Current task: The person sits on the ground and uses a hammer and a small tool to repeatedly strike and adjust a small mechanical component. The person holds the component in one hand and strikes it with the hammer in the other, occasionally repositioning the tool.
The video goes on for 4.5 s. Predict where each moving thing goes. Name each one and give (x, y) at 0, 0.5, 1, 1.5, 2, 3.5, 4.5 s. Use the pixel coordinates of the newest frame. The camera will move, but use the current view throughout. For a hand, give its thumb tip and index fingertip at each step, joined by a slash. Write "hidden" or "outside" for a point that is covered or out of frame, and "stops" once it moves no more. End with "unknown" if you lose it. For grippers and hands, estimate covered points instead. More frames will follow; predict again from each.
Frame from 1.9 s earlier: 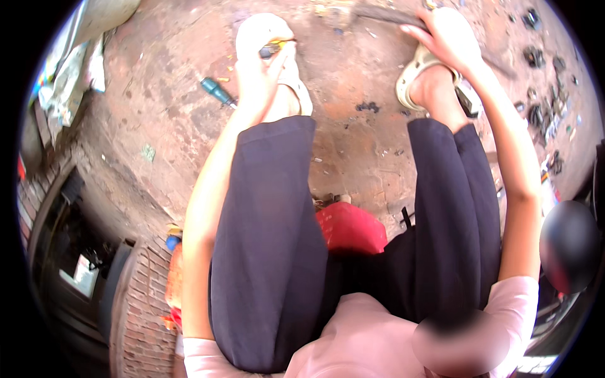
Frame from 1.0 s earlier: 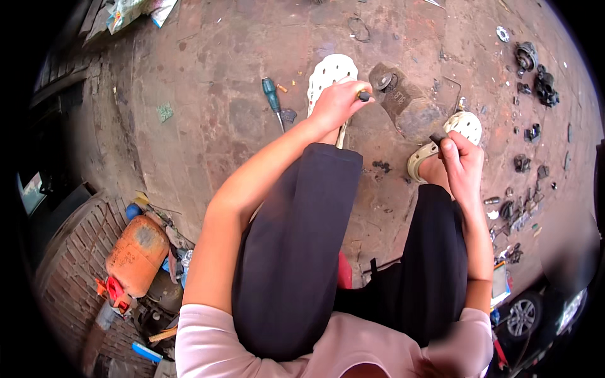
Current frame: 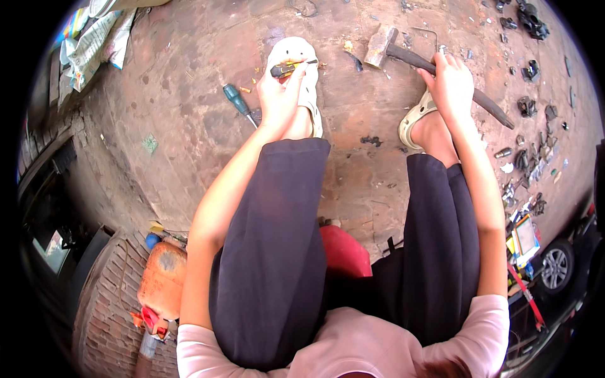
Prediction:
yellow and black screwdriver: (288, 67) (286, 68) (275, 79) (302, 79) (301, 78) (305, 81) (299, 78)
small metal component: (323, 64) (322, 62) (330, 61) (332, 70) (322, 72) (332, 81) (334, 68)
left hand: (302, 68)/(298, 60) (302, 66)/(298, 60) (294, 74)/(290, 67) (317, 82)/(318, 65) (321, 79)/(318, 63) (328, 86)/(316, 74) (325, 81)/(314, 69)
right hand: (421, 68)/(434, 59) (327, 72)/(325, 58) (332, 53)/(327, 62) (339, 63)/(331, 67) (335, 70)/(324, 76) (343, 88)/(329, 72) (346, 60)/(333, 71)

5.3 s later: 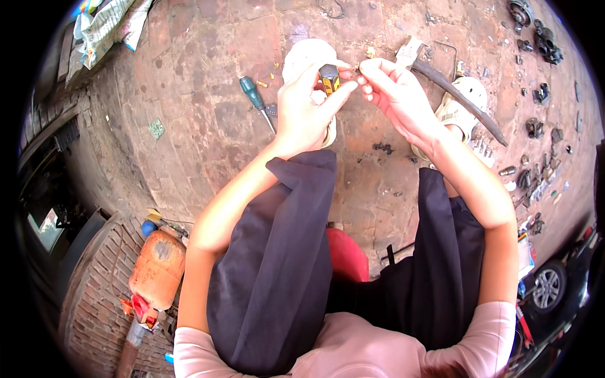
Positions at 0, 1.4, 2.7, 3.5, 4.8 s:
yellow and black screwdriver: (330, 81) (335, 73) (328, 79) (345, 63) (318, 81)
left hand: (352, 87)/(344, 71) (356, 80)/(355, 71) (344, 84)/(342, 72) (358, 70)/(349, 60) (343, 76)/(342, 68)
right hand: (369, 66)/(357, 70) (368, 79)/(362, 61) (373, 89)/(367, 75) (347, 228)/(348, 211) (286, 262)/(274, 233)

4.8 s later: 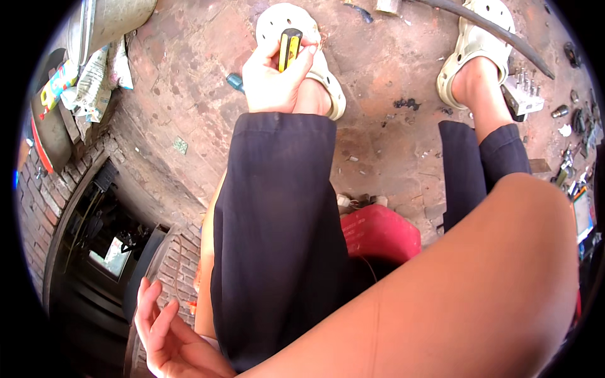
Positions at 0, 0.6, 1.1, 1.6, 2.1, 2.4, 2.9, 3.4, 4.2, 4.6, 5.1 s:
yellow and black screwdriver: (288, 51) (296, 42) (285, 44) (293, 45) (304, 53) (263, 54) (259, 61) (287, 53) (299, 47) stops
small metal component: hidden hidden (309, 27) (318, 30) (326, 38) (342, 20) (333, 31) stops
left hand: (316, 34)/(311, 25) (315, 37)/(309, 27) (306, 40)/(303, 36) (318, 43)/(312, 32) (325, 58)/(316, 33) (291, 46)/(278, 30) (281, 48)/(269, 37) (308, 50)/(301, 38) (315, 48)/(308, 35) (317, 44)/(308, 33) (312, 44)/(305, 33)
right hand: (273, 272)/(248, 247) (260, 268)/(235, 238) (343, 49)/(350, 22) (330, 42)/(322, 22) (340, 47)/(332, 34) (350, 30)/(350, 18) (335, 41)/(333, 32) (332, 42)/(333, 33) (337, 40)/(336, 29) stops

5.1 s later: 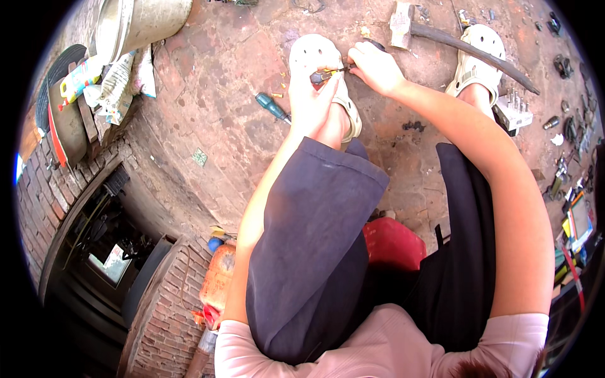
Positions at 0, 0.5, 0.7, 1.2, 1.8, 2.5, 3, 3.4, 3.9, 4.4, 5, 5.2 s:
hammer with dark wooden handle: (445, 38) (445, 38) (445, 38) (445, 38) (443, 36) (434, 39) (434, 37) (418, 54) (328, 190) (327, 193) (369, 117) (354, 137)
yellow and black screwdriver: (325, 75) (325, 74) (323, 74) (330, 73) (324, 73) (322, 78) (328, 80) (334, 79) (326, 84) (331, 86) stops
left hand: (337, 76)/(332, 66) (338, 74)/(333, 66) (337, 74)/(332, 66) (343, 74)/(337, 66) (337, 76)/(334, 66) (335, 82)/(333, 73) (339, 84)/(337, 73) (340, 84)/(339, 73) (339, 85)/(338, 76) (346, 85)/(344, 75) (341, 86)/(344, 73) (348, 87)/(348, 75)
right hand: (353, 71)/(354, 61) (354, 70)/(354, 61) (354, 70)/(354, 60) (355, 70)/(355, 60) (443, 46)/(447, 30) (434, 49)/(451, 46) (434, 48)/(454, 64) (414, 69)/(435, 79) (347, 219)/(383, 174) (345, 224)/(387, 180) (371, 128)/(408, 124) (364, 156)/(403, 143)

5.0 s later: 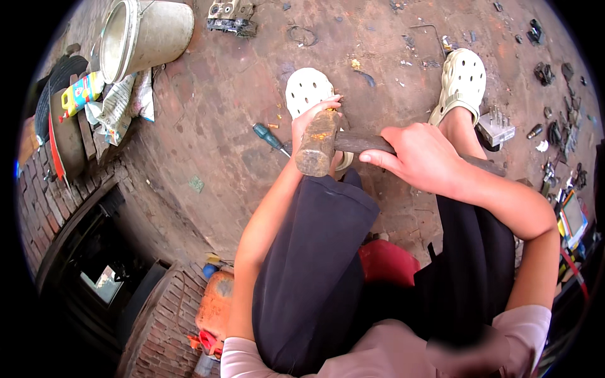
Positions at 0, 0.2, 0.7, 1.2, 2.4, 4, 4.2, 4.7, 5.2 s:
hammer with dark wooden handle: (361, 144) (349, 162) (398, 87) (434, 64) stops
yellow and black screwdriver: (327, 115) (328, 115) (324, 111) (324, 111) (302, 121) (309, 115) (307, 108) (314, 102) (288, 110)
small metal component: (341, 98) (341, 98) (341, 98) (341, 98) hidden (346, 85) (342, 82) (343, 80) (331, 73)
left hand: (334, 114)/(337, 101) (341, 114)/(341, 103) (337, 114)/(334, 103) (337, 112)/(336, 103) (318, 116)/(310, 106) (324, 113)/(318, 101) (321, 107)/(315, 96) (328, 102)/(322, 91) (309, 106)/(298, 94)
right hand: (364, 154)/(397, 147) (359, 179)/(393, 166) (401, 99)/(431, 104) (366, 93)/(360, 77) (343, 81)/(345, 77) (347, 85)/(348, 84) (342, 83)/(345, 81) (343, 86)/(344, 81) (335, 73)/(337, 68)

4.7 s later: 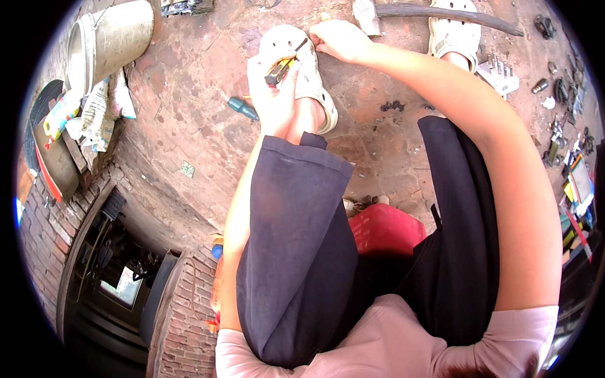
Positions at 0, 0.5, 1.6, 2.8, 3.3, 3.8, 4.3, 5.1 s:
yellow and black screwdriver: (282, 68) (249, 82) (254, 80) (246, 92) (240, 85) (240, 80) (283, 55) (300, 45)
small metal component: (316, 41) (295, 33) (284, 62) (318, 36) (318, 46) stops
left hand: (298, 66)/(288, 55) (272, 73)/(257, 63) (283, 74)/(264, 60) (266, 80)/(248, 68) (261, 73)/(244, 62) (264, 68)/(246, 56) (302, 59)/(286, 40) (299, 51)/(298, 25)
right hand: (317, 47)/(318, 41) (299, 33)/(302, 28) (284, 50)/(285, 55) (318, 30)/(323, 30) (316, 41)/(321, 42) (317, 39)/(322, 40) stops

